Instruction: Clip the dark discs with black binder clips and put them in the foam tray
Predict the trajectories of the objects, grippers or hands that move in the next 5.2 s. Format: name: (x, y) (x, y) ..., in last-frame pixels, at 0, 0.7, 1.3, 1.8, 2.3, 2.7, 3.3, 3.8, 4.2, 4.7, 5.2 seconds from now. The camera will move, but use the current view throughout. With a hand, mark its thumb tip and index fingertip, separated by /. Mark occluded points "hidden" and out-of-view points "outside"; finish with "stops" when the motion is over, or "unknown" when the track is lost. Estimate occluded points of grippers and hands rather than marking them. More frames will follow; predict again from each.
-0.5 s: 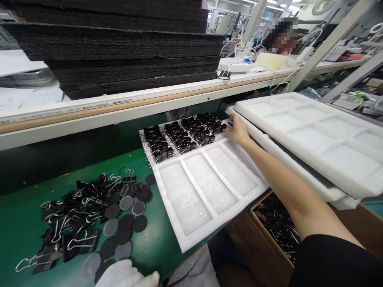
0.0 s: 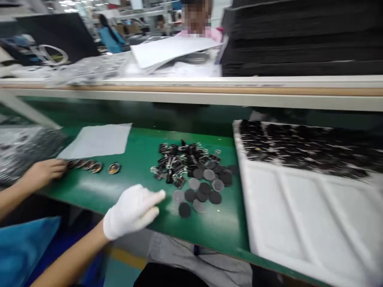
round metal watch case: (114, 168) (129, 168) (189, 156) (209, 163) (216, 165) (215, 169) (210, 177) (212, 176) (224, 157) (226, 157) (224, 161)
dark disc: hidden (187, 197) (195, 165) (210, 161) (216, 164) (216, 169) (210, 177) (213, 176) (225, 157) (225, 157) (223, 160)
black binder clip: hidden hidden hidden hidden hidden (181, 170) (201, 163) (205, 166) (207, 157) (212, 161) (214, 163)
left hand: (152, 201)/(162, 193) (134, 168)/(133, 164) (189, 152)/(195, 149) (212, 164)/(210, 153) (176, 177)/(166, 173) (179, 178)/(171, 179) (197, 156)/(184, 162) (203, 173)/(183, 172) (203, 164)/(192, 169) (210, 170)/(203, 176) (211, 172)/(205, 178)

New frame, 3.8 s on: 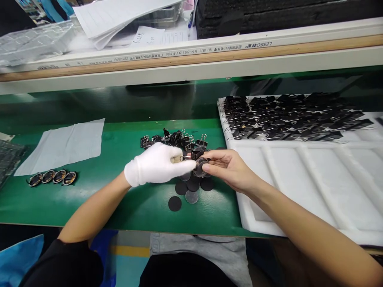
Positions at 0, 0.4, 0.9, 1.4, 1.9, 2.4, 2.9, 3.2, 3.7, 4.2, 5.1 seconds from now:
round metal watch case: (202, 167) (213, 143) (214, 143) (212, 147) (223, 141) (208, 162) (208, 167) (221, 161) (225, 167) (224, 172) (214, 163)
dark disc: (202, 166) (213, 142) (213, 143) (211, 147) (223, 140) (207, 161) (207, 165) (222, 160) (224, 166) (223, 171) (213, 161)
black binder clip: (193, 155) (194, 145) (200, 149) (203, 151) (215, 148) (211, 173) (222, 171) (229, 170) (239, 165) (236, 168) (226, 160)
black binder clip: hidden hidden hidden hidden hidden (193, 152) (196, 157) (196, 154) (208, 169) (209, 173) (202, 163)
left hand: (192, 164)/(170, 167) (190, 154)/(179, 161) (199, 160)/(192, 167) (201, 161)/(195, 169) (178, 168)/(166, 167) (183, 144)/(174, 159) (194, 169)/(171, 169) (186, 157)/(175, 166) (195, 169)/(182, 182) (201, 174)/(188, 186) (200, 162)/(197, 165)
right hand: (201, 169)/(199, 164) (214, 142)/(211, 143) (214, 141)/(210, 143) (212, 143)/(208, 146) (223, 137)/(223, 140) (206, 159)/(198, 158) (199, 171)/(199, 168) (213, 164)/(207, 162) (222, 175)/(221, 175) (221, 179)/(219, 181) (214, 174)/(206, 141)

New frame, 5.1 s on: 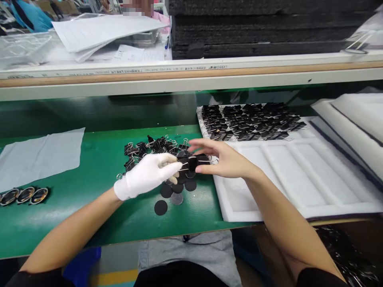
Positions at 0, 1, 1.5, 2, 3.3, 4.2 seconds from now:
round metal watch case: (193, 163) (338, 117) (318, 121) (321, 130) stops
dark disc: (193, 162) (318, 120) (306, 124) (302, 127) hidden hidden
black binder clip: (203, 160) (328, 119) (315, 123) (310, 127) hidden hidden
black binder clip: (184, 165) (305, 123) (296, 128) (292, 129) hidden hidden
round metal watch case: (39, 195) hidden hidden hidden (90, 214) (107, 202)
round metal watch case: (25, 195) hidden hidden hidden hidden (94, 199)
right hand: (193, 173)/(186, 144) (322, 124)/(315, 120) (309, 128)/(301, 125) (330, 121)/(315, 119) (181, 203)/(171, 189) (183, 200)/(174, 192)

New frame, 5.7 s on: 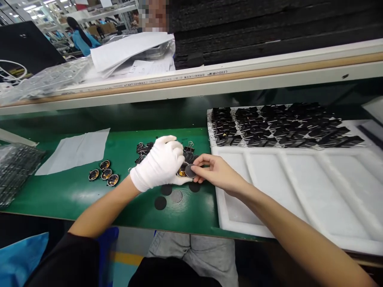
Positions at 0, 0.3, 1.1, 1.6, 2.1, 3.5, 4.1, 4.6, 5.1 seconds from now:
round metal watch case: (183, 170) (188, 164) (205, 150) (209, 147) (197, 161) (199, 156) (203, 155) (206, 153) (190, 175)
dark disc: (190, 171) (189, 164) (205, 149) (210, 147) (198, 160) (199, 155) (204, 154) (207, 151) (191, 174)
black binder clip: hidden hidden hidden (191, 146) (191, 151) (191, 160) (195, 160) (201, 160) (185, 176)
black binder clip: hidden hidden hidden hidden hidden hidden hidden (168, 153) (180, 166)
left hand: (192, 174)/(179, 163) (194, 178)/(189, 153) (187, 143)/(190, 137) (194, 146)/(188, 146) (187, 146)/(184, 159) (185, 167)/(176, 179) (178, 159)/(175, 170) (171, 157)/(167, 156) (176, 155)/(176, 158)
right hand: (187, 169)/(194, 168) (189, 163)/(194, 159) (205, 146)/(206, 148) (207, 145)/(208, 146) (194, 161)/(194, 155) (196, 155)/(199, 152) (201, 154)/(202, 152) (201, 153)/(200, 155) (185, 181)/(182, 176)

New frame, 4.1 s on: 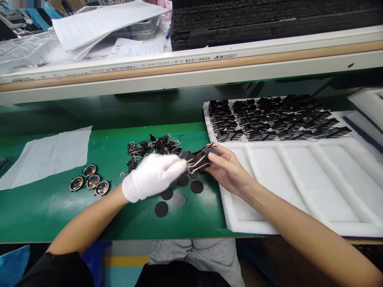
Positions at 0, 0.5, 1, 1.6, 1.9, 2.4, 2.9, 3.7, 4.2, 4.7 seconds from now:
round metal watch case: (210, 155) (212, 152) (194, 179) (202, 166) (209, 156) (214, 178) (214, 176) (199, 169) (318, 142) (353, 137)
dark disc: (210, 153) (212, 151) (194, 178) (202, 165) (209, 155) (214, 177) (214, 175) (200, 167) (319, 140) (354, 136)
black binder clip: (200, 161) (206, 162) (187, 182) (199, 180) (209, 178) (224, 175) (225, 173) (214, 171) (357, 144) (373, 135)
black binder clip: hidden (165, 153) (181, 169) (192, 155) (193, 160) (200, 182) (200, 176) (188, 166) (305, 143) (346, 141)
left hand: (180, 160)/(177, 173) (169, 158)/(164, 156) (178, 156)/(177, 159) (192, 170)/(177, 173) (183, 167)/(166, 174) (193, 190)/(172, 196) (191, 177)/(184, 187) (187, 171)/(180, 171) (199, 211)/(213, 193) (217, 238)/(231, 219)
right hand: (209, 154)/(207, 151) (208, 153)/(204, 154) (191, 186)/(186, 180) (200, 172)/(196, 173) (203, 161)/(202, 156) (213, 187)/(205, 180) (209, 182)/(203, 169) (194, 177)/(194, 163) (300, 145)/(294, 135) (358, 142)/(345, 137)

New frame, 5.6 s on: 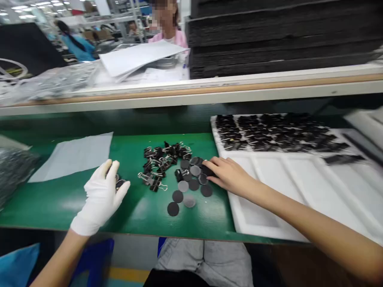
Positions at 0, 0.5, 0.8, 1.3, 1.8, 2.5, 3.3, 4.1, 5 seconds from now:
round metal watch case: (120, 184) (120, 184) (123, 185) (178, 178) (190, 165) (203, 172) (207, 173) (208, 175) (216, 160)
dark disc: hidden (205, 173) (205, 172) (183, 177) (192, 163) (204, 170) (207, 172) (209, 175) (216, 159)
black binder clip: hidden hidden hidden hidden hidden (181, 168) (197, 170) (199, 171) (206, 167)
left hand: (126, 181)/(118, 162) (121, 193)/(120, 178) (129, 192)/(124, 180) (184, 183)/(174, 171) (166, 166)/(163, 154) (174, 159)/(166, 173) (197, 179)/(176, 175) (194, 176)/(176, 177) (198, 172)/(189, 182)
right hand: (209, 175)/(204, 166) (208, 176)/(204, 173) (208, 176)/(203, 172) (178, 186)/(188, 170) (189, 162)/(189, 159) (202, 173)/(204, 167) (204, 180)/(206, 174) (207, 178)/(209, 172) (211, 164)/(213, 157)

